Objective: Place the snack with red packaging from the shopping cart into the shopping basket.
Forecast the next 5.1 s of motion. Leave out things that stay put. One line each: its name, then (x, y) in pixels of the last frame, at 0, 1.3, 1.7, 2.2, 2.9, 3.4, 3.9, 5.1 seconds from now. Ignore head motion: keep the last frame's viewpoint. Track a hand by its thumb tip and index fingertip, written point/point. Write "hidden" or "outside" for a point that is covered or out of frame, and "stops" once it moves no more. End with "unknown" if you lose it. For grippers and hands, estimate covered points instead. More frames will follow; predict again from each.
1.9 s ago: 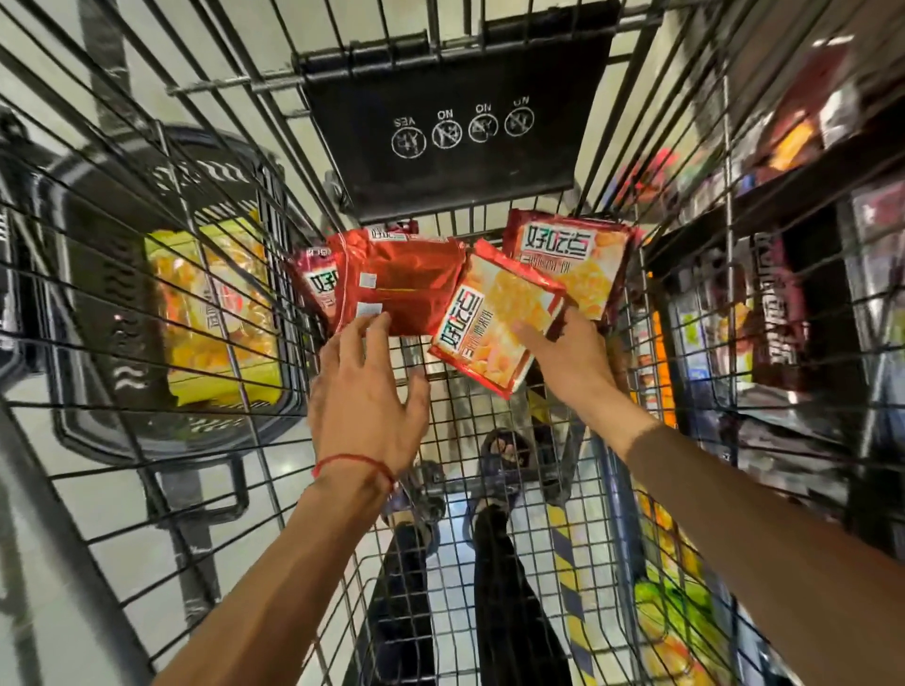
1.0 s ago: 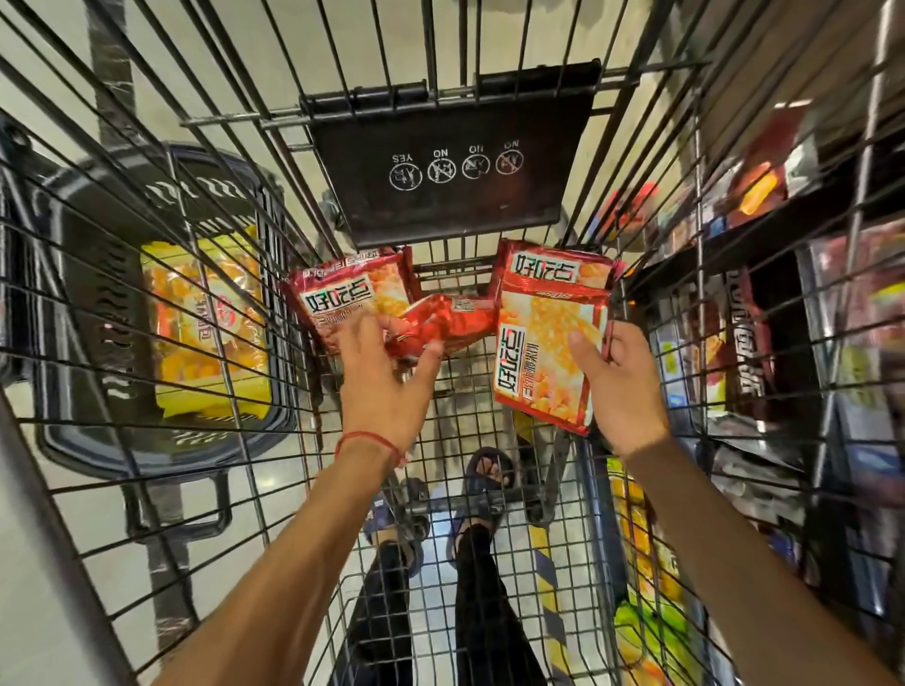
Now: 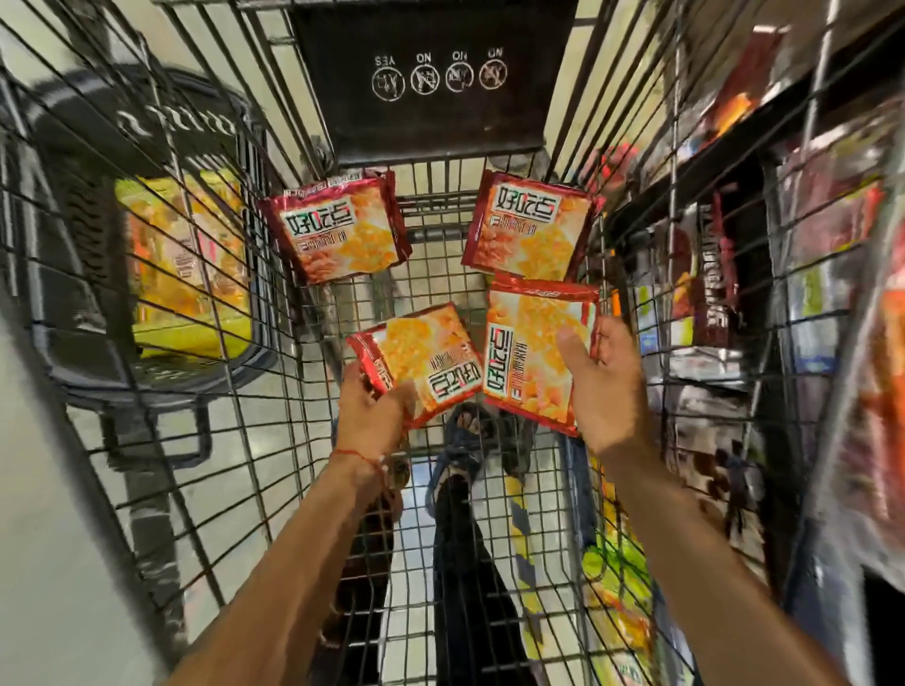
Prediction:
red biscuit packet: (420, 362) hidden outside outside outside outside outside outside
red biscuit packet: (539, 354) outside outside outside outside outside outside (48, 167)

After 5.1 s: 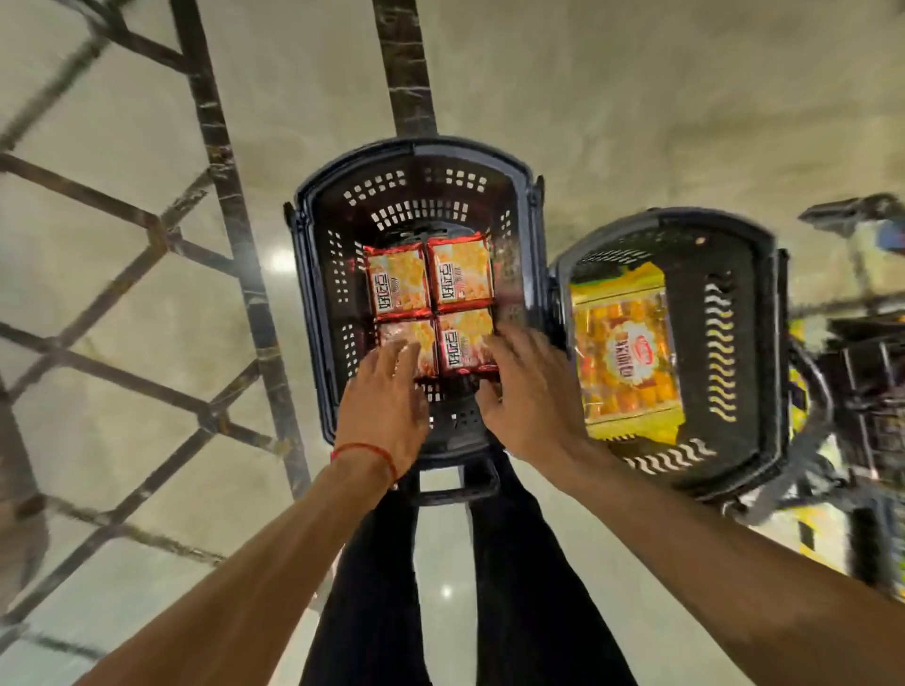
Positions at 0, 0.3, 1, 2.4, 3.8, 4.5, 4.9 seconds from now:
left hand: (419, 391)/(410, 338) (476, 512)/(465, 430) outside outside outside outside/(898, 389) outside
right hand: (484, 385)/(492, 342) (555, 506)/(567, 427) outside outside outside outside outside

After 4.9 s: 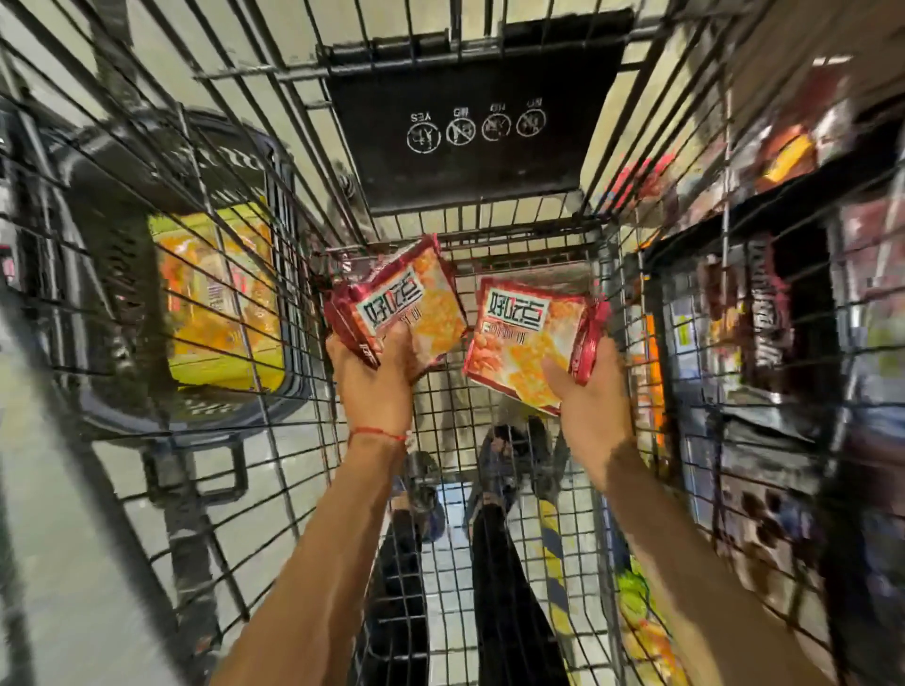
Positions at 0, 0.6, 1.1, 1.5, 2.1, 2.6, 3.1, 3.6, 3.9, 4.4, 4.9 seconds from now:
dark red biscuit packet: (399, 308) outside outside outside outside outside outside outside outside (7, 275) (6, 278)
dark red biscuit packet: (533, 344) outside outside hidden outside outside outside outside (27, 266) (36, 263) (41, 274)
left hand: (404, 316)/(373, 307) outside outside unknown
right hand: (548, 356)/(595, 330) outside/(828, 623) outside unknown

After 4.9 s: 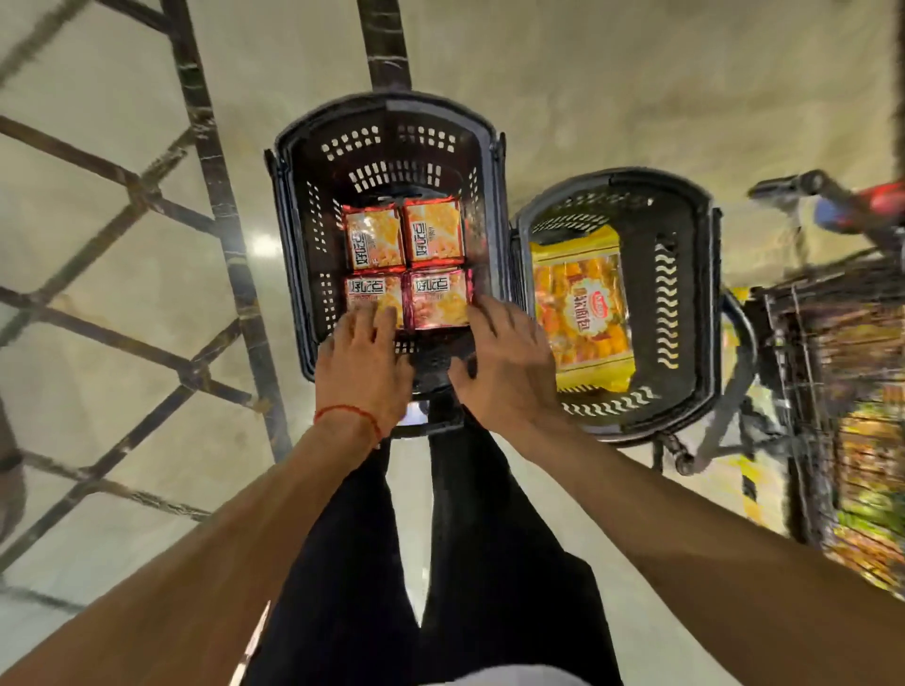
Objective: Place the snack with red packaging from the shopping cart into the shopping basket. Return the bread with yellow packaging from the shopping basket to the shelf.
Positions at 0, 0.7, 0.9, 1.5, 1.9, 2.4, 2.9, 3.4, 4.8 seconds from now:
yellow bag of soft bread: (583, 310) (583, 310) (583, 310) (583, 310) (583, 310) (577, 307) (640, 330) (821, 438) outside
left hand: (406, 355)/(387, 303) (546, 577)/(532, 459) (618, 588)/(614, 471) (729, 433)/(702, 369) (612, 361)/(589, 327) (577, 330)/(533, 322) (612, 349)/(596, 346) (761, 440)/(694, 408) outside
right hand: (454, 358)/(472, 310) (670, 580)/(717, 476) (774, 599)/(824, 493) (791, 438)/(806, 374) (671, 358)/(684, 326) (609, 322)/(616, 306) (685, 344)/(691, 322) (890, 466)/(888, 426) outside

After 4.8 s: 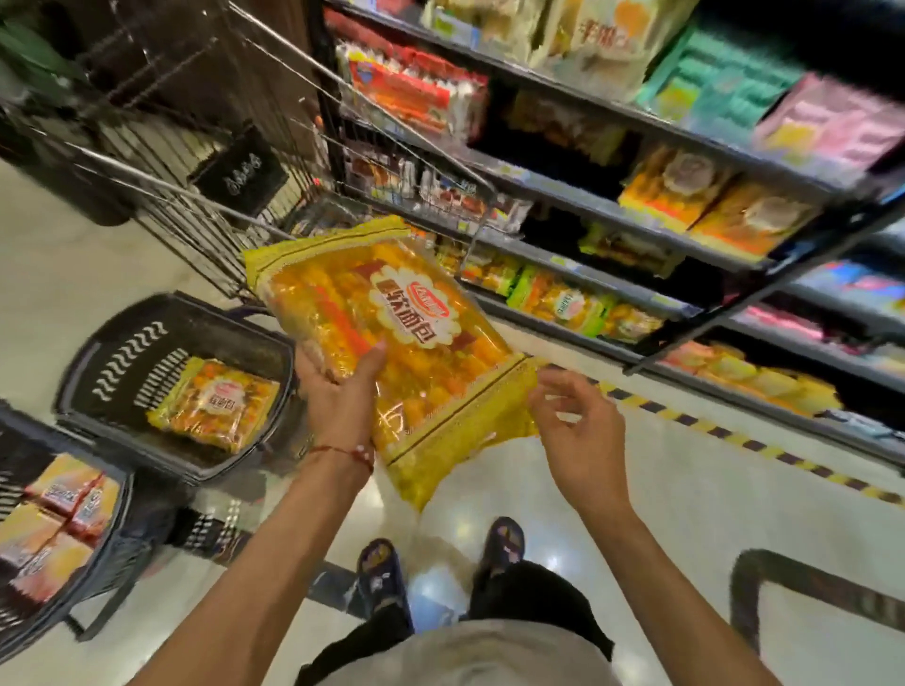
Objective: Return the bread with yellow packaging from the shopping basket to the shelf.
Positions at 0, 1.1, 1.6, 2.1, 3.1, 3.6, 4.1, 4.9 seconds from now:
yellow bag of soft bread: (393, 347) (746, 320) (710, 260) (655, 245) (587, 242) (601, 214) (597, 198) (596, 170)
left hand: (385, 345)/(321, 327) (655, 284)/(567, 270) (640, 231)/(620, 226) (604, 229)/(599, 228) (556, 222)/(540, 208) (572, 172)/(537, 155) (569, 151)/(520, 124) (574, 142)/(510, 113)
right hand: (538, 396)/(535, 379) (816, 325)/(839, 309) (777, 276)/(792, 257) (699, 240)/(704, 238) (619, 243)/(624, 238) (667, 202)/(666, 186) (662, 185)/(655, 188) (624, 178)/(660, 155)

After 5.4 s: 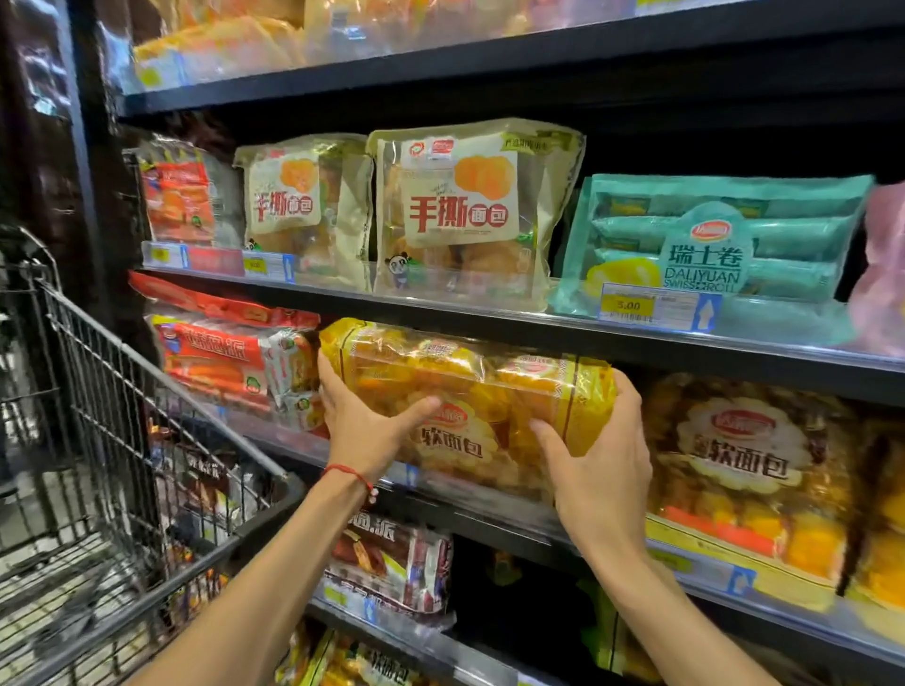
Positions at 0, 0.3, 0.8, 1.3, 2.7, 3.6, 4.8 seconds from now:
yellow bag of soft bread: (467, 410) (469, 409) (479, 405) (491, 404) (482, 400) (482, 400) hidden
left hand: (442, 403)/(321, 348) (445, 392)/(335, 341) (449, 431)/(369, 377) (459, 425)/(393, 403) (465, 482)/(444, 438) unknown
right hand: (534, 415)/(612, 362) (535, 427)/(617, 362) (540, 439)/(590, 429) (522, 459)/(573, 448) (533, 504)/(544, 459) unknown

